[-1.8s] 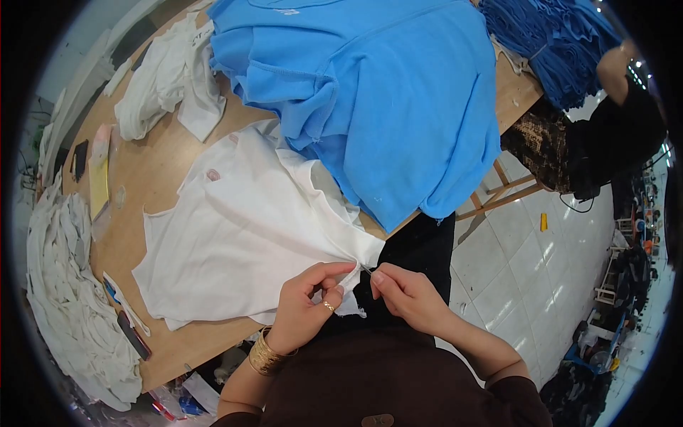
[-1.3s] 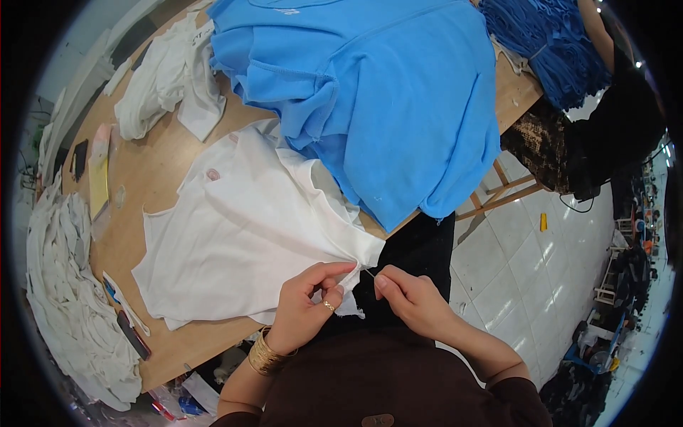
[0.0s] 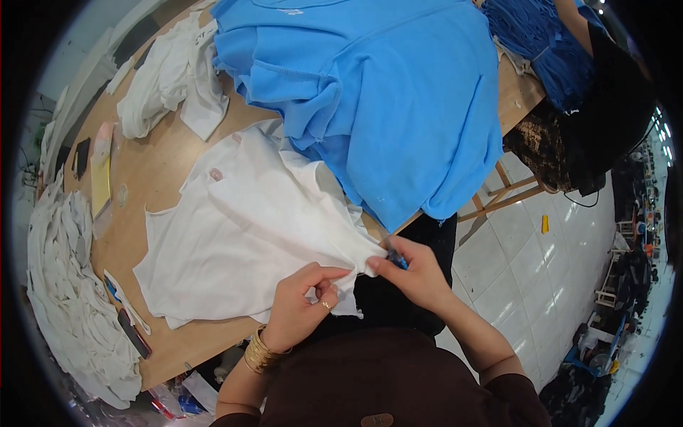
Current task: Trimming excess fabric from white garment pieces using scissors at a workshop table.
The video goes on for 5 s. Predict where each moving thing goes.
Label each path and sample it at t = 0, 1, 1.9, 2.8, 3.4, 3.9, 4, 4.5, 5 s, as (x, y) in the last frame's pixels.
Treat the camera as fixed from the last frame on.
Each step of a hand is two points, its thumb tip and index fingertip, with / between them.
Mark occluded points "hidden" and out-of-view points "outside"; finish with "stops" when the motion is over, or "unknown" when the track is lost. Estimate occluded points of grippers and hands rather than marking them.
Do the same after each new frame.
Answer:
blue-handled thread snips: (396, 257) (390, 251) (369, 283) (369, 275) (384, 286) (373, 276) stops
left hand: (335, 293)/(346, 269) (345, 283)/(343, 275) (347, 287)/(343, 274) (348, 282)/(345, 269) (346, 281)/(346, 268) (350, 280)/(351, 265) stops
right hand: (367, 265)/(371, 254) (373, 262)/(380, 245) (375, 287)/(370, 298) (369, 278)/(371, 293) (388, 263)/(382, 292) (378, 271)/(379, 294) (375, 273)/(379, 290) (380, 277)/(381, 295) (380, 277)/(381, 296)

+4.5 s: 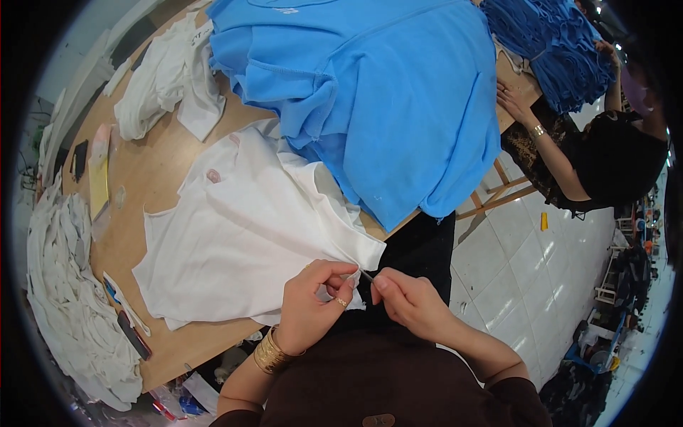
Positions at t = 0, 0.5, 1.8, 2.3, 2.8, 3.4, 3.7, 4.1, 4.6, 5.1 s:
white garment with pink print: (261, 237) (262, 237) (263, 237) (263, 238) (263, 238) (262, 239) (263, 238) (260, 239) (253, 237) (239, 239)
blue-handled thread snips: (371, 279) (374, 276) (378, 279) (376, 278) (375, 277) (374, 276) (389, 254) (402, 254) (370, 253) (378, 254)
left hand: (350, 285)/(353, 269) (351, 284)/(354, 266) (353, 283)/(357, 268) (355, 284)/(357, 268) (355, 285)/(357, 269) (357, 285)/(359, 269) (354, 288)/(358, 272) (335, 284)/(339, 271) (338, 263)/(333, 263) (342, 265)/(338, 255)

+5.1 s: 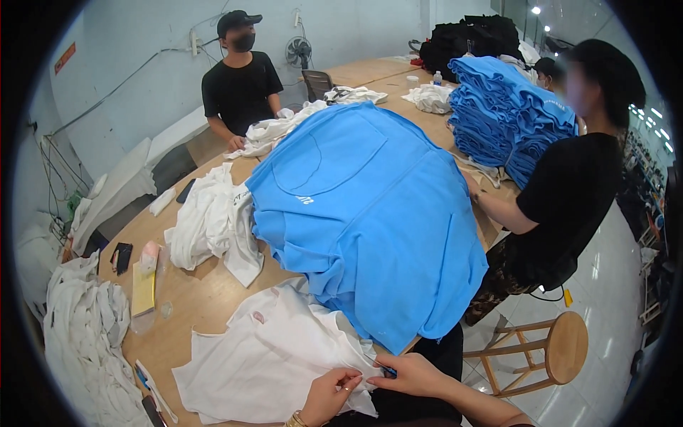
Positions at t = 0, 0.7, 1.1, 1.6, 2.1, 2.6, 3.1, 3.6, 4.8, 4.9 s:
white garment with pink print: (280, 361) (279, 354) (277, 353) (277, 353) (277, 354) (276, 352) (289, 359) (296, 357) stops
blue-handled thread snips: (385, 369) (396, 356) (398, 361) (399, 364) (395, 369) (390, 372) (399, 370) (386, 389) (391, 383) (395, 375)
right hand: (367, 384)/(375, 367) (383, 365)/(390, 350) (384, 369)/(389, 355) (384, 370)/(388, 360) (382, 374)/(385, 365) (379, 377)/(379, 368) (390, 377)/(385, 377) (381, 396)/(381, 394) (386, 387)/(383, 392) (390, 373)/(387, 376)

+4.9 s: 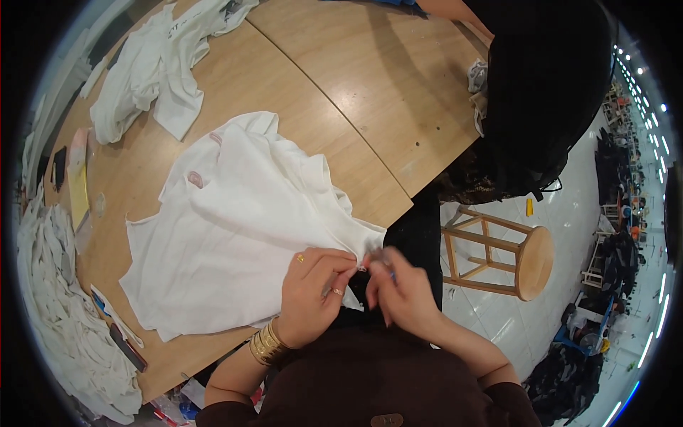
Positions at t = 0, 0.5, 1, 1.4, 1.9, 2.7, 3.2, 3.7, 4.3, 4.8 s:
blue-handled thread snips: (384, 264) (377, 277) (376, 278) (367, 266) (369, 277) (370, 273) (389, 257) (405, 242) (412, 252) (373, 270)
left hand: (347, 272)/(349, 267) (344, 270)/(345, 265) (345, 270)/(346, 265) (345, 270)/(346, 264) (344, 272)/(345, 266) (346, 274)/(346, 267) (352, 282)/(354, 275) (331, 269)/(331, 265) (348, 264)/(346, 255) (350, 267)/(349, 259)
right hand: (378, 262)/(371, 263) (375, 286)/(367, 289) (375, 290)/(375, 287) (369, 270)/(369, 288) (378, 276)/(376, 299) (381, 272)/(377, 295) (386, 262)/(380, 283) (388, 246)/(396, 241) (386, 253)/(397, 243) (377, 280)/(369, 284)

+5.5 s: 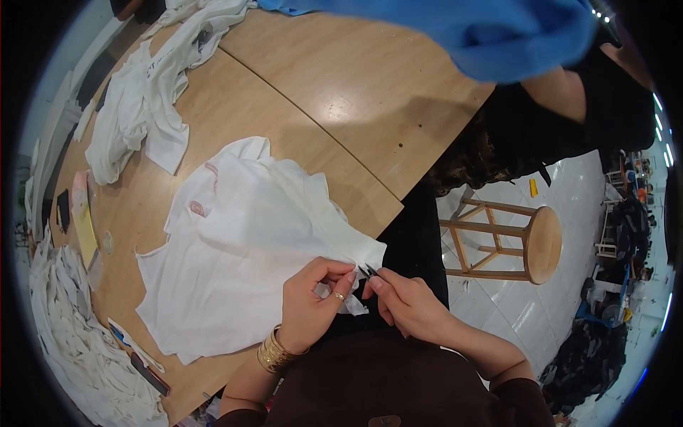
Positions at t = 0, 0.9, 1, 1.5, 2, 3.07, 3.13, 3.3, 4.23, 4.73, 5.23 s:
blue-handled thread snips: (375, 276) (384, 296) (383, 295) (380, 292) (382, 296) (381, 296) (381, 296) (381, 295) (371, 280) (376, 279) (377, 285)
right hand: (374, 280)/(374, 296) (387, 270)/(373, 309) (386, 272)/(374, 309) (378, 267)/(371, 304) (384, 274)/(378, 309) (383, 277)/(378, 310) (383, 278)/(378, 310) (383, 277)/(378, 309) (369, 286)/(378, 292) (382, 277)/(384, 303) (382, 274)/(383, 306)

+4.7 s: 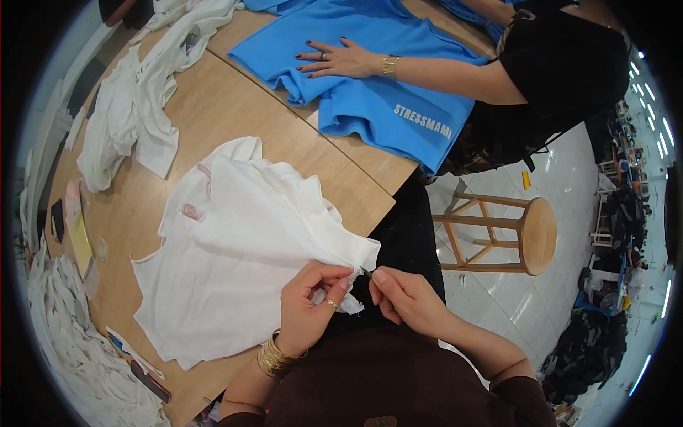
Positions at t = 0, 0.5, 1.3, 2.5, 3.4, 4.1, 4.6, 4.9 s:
blue-handled thread snips: (370, 275) (372, 281) (379, 288) (381, 289) (394, 243) (398, 267) (372, 283) (372, 283)
left hand: (346, 283)/(348, 272) (346, 282)/(348, 269) (346, 285)/(352, 270) (347, 284)/(354, 270) (332, 282)/(328, 276) (340, 282)/(341, 269) stops
right hand: (376, 273)/(379, 299) (376, 270)/(378, 302) (378, 268)/(382, 302) (377, 271)/(381, 303) (374, 254)/(383, 242) (377, 268)/(379, 254) (364, 291)/(372, 301) (365, 291)/(373, 300)

